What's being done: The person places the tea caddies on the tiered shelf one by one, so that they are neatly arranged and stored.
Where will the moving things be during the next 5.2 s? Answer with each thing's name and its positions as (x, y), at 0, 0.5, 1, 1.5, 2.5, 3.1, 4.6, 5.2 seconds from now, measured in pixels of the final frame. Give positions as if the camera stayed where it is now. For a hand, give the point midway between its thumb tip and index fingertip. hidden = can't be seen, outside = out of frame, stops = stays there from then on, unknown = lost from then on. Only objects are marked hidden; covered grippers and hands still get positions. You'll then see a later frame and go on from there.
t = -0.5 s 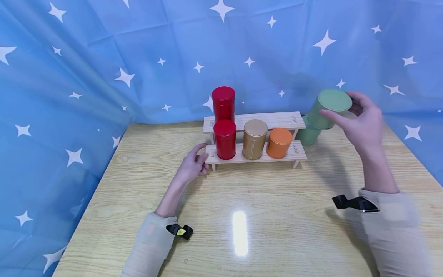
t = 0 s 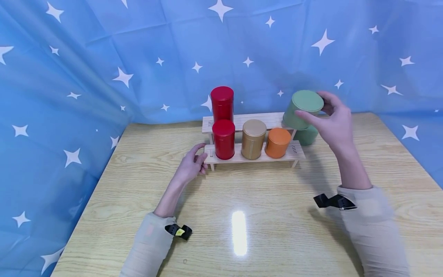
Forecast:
green round tea caddy: (302, 109) (283, 105) (265, 107) (253, 110) stops
right hand: (312, 103) (292, 99) (272, 98) (258, 103) (278, 99) (305, 103) (310, 123) (316, 118)

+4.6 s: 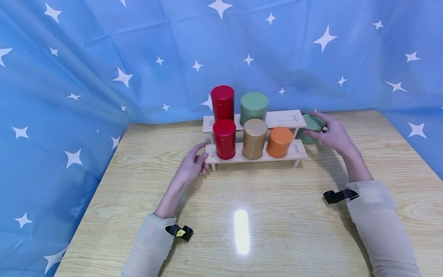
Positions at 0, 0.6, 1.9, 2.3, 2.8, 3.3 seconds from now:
green round tea caddy: (311, 129) (313, 125) (312, 104) (292, 105) (283, 108) (284, 107)
right hand: (312, 121) (319, 117) (320, 97) (300, 96) (288, 99) (290, 98)

